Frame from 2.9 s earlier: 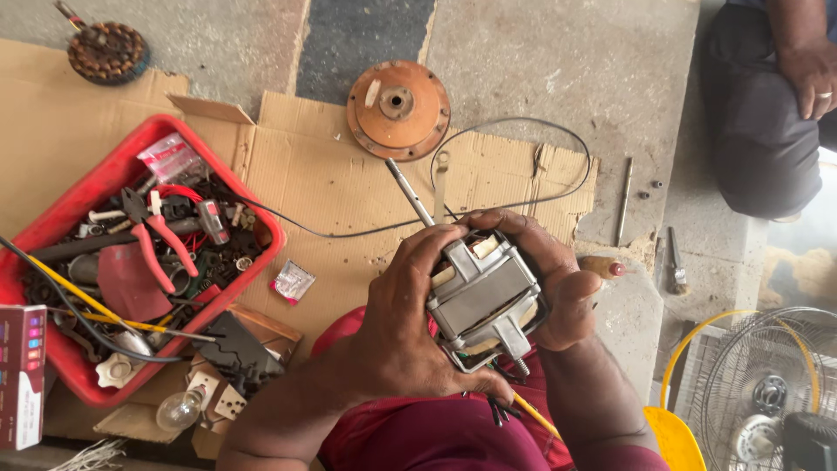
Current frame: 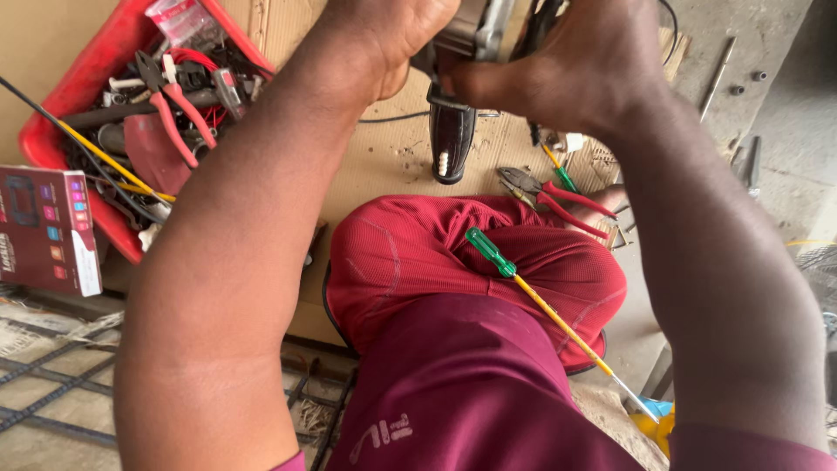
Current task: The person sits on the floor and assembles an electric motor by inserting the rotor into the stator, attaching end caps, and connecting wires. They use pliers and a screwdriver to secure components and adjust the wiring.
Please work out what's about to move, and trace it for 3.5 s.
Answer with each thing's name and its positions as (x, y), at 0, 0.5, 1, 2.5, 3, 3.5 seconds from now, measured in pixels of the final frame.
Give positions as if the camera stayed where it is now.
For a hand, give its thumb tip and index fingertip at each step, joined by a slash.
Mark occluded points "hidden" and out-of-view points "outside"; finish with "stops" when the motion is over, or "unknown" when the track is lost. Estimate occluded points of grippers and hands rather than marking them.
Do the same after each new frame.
silver fan motor with black neck and wires: (468, 29) (476, 48) (484, 62) (433, 52) (427, 51) (445, 32)
left hand: outside/(435, 18) outside/(449, 10) outside unknown

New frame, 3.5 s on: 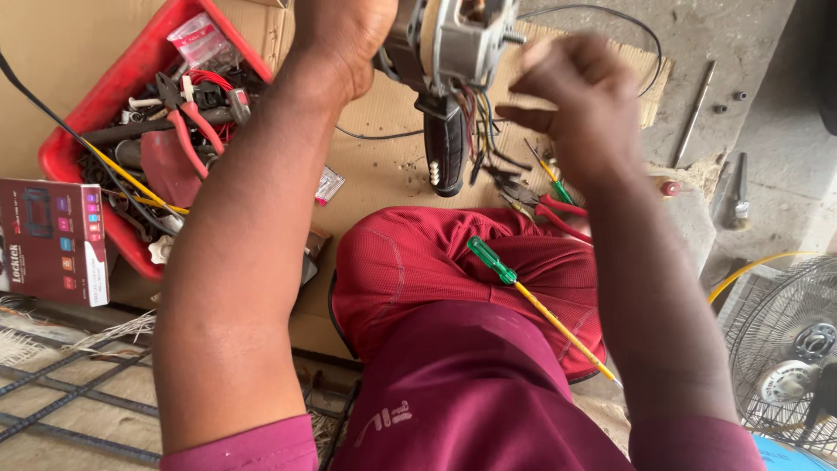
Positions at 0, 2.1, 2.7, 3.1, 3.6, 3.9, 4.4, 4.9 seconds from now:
silver fan motor with black neck and wires: (438, 37) (482, 39) (521, 35) (522, 96) (520, 178) (517, 186) (516, 190) (532, 187)
right hand: (518, 47)/(507, 51) (489, 106)/outside (514, 118)/outside (499, 195)/(586, 85) (666, 190)/(559, 90) (681, 173)/(526, 135) (644, 138)/(525, 138) (669, 136)/(547, 139)

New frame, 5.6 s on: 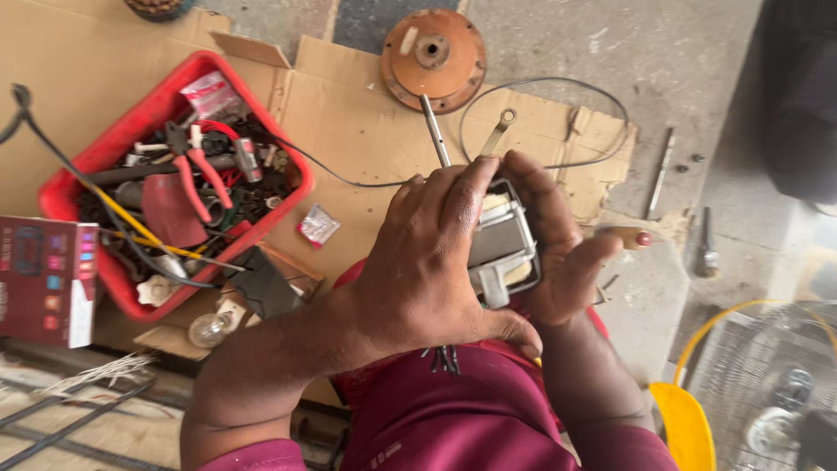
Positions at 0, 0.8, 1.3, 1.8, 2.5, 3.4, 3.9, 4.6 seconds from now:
silver fan motor with black neck and wires: (492, 243) (365, 255) (401, 154) (429, 136) (444, 128) (437, 115) (419, 98) (421, 90)
pliers with dark red handles: hidden hidden (517, 258) (575, 196) (566, 159) (580, 138) (547, 218) (540, 238)
left hand: (529, 347)/(493, 161) (360, 313)/(396, 206) (445, 161)/(389, 98) (526, 99)/(437, 62) (516, 98)/(455, 77) (489, 104)/(440, 70) (481, 26)/(424, 21) (481, 43)/(410, 39)
right hand: (628, 247)/(516, 170) (596, 417)/(574, 395) (515, 274)/(527, 254) (580, 240)/(571, 205) (535, 243)/(573, 167) (560, 223)/(579, 157) (518, 230)/(541, 197) (522, 268)/(526, 239)

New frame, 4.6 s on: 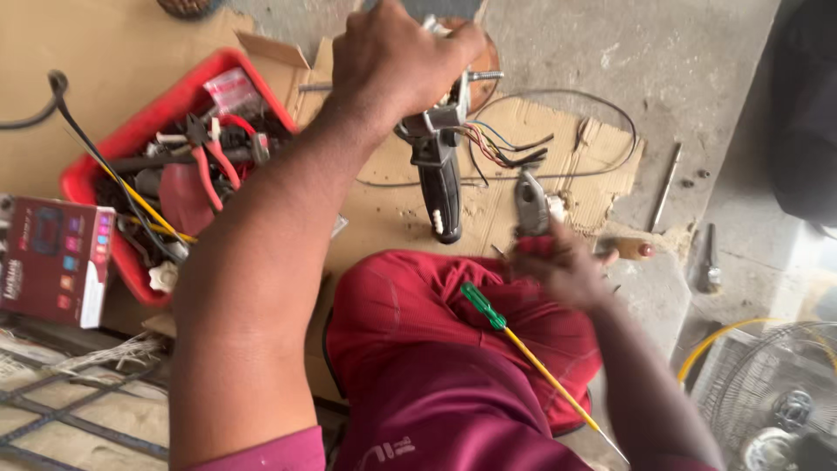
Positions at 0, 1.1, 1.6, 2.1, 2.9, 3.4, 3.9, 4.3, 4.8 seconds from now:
silver fan motor with black neck and wires: (429, 89) (486, 125) (497, 169) (528, 145) (552, 208) (567, 225) (543, 233) (544, 237) (477, 241)
pliers with dark red handles: (534, 233) (568, 284) stops
left hand: (480, 48)/(422, 49) (556, 128)/(479, 84) (557, 187)/(482, 124) (593, 154)/(513, 98) (567, 229)/(519, 112) (448, 213)/(453, 194) (429, 213)/(417, 205) (420, 187)/(403, 220) (423, 204)/(418, 230)
right hand: (518, 269)/(522, 242) (548, 157)/(544, 173) (530, 218)/(523, 229) (580, 211)/(570, 201) (544, 278)/(595, 164) (642, 244)/(630, 208) (617, 245)/(606, 242) (626, 240)/(605, 258) (562, 256)/(548, 276)

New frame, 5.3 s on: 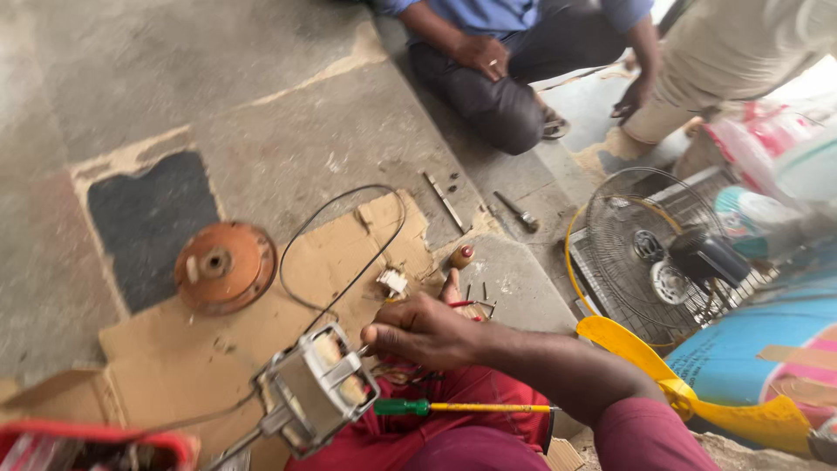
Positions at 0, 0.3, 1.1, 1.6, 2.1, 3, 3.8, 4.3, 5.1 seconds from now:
silver fan motor with black neck and wires: (314, 389) (343, 361) (330, 364) (263, 317) (266, 324) (249, 322) (246, 316) (232, 334) (278, 324)
right hand: (374, 338)/(379, 351) (395, 320)/(394, 328) (386, 328)/(384, 334) (331, 323)/(335, 328) (312, 312)/(323, 320) (307, 315)/(314, 317) (312, 315)/(318, 312) (294, 362)/(270, 276) (295, 375)/(272, 278)

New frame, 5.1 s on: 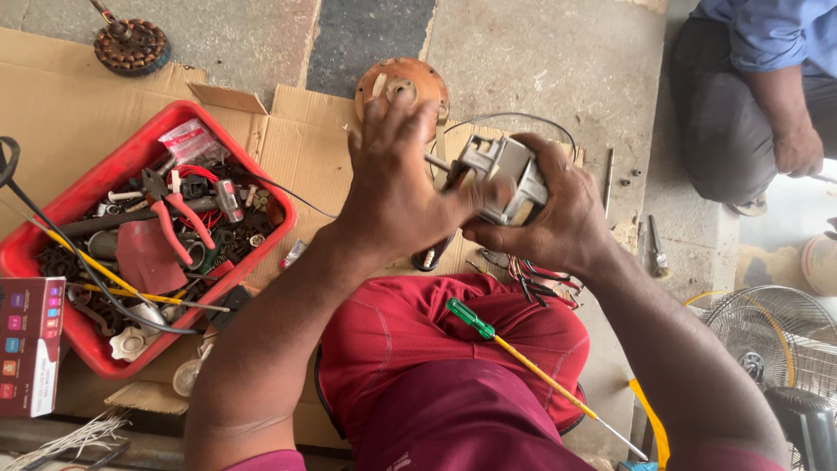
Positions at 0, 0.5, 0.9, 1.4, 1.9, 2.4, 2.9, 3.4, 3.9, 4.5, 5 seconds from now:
silver fan motor with black neck and wires: (500, 183) (497, 194) (496, 210) (498, 230) (496, 234) (502, 238) (504, 242) (494, 237) (454, 260) (445, 275) (434, 171)
left hand: (495, 198)/(423, 102) (511, 196)/(396, 78) (469, 290)/(482, 122) (475, 286)/(508, 161) (478, 279)/(499, 173) (489, 296)/(498, 176) (483, 295)/(499, 181) (477, 288)/(500, 176) (433, 279)/(458, 185) (441, 298)/(447, 209) (463, 222)/(437, 110)
right hand: (477, 235)/(519, 139) (472, 245)/(520, 158) (480, 259)/(511, 161) (491, 281)/(499, 175) (494, 281)/(501, 176) (498, 280)/(498, 184) (497, 278)/(501, 182) (485, 302)/(493, 179) (468, 318)/(488, 187) (484, 309)/(472, 215) (500, 177)/(448, 176)

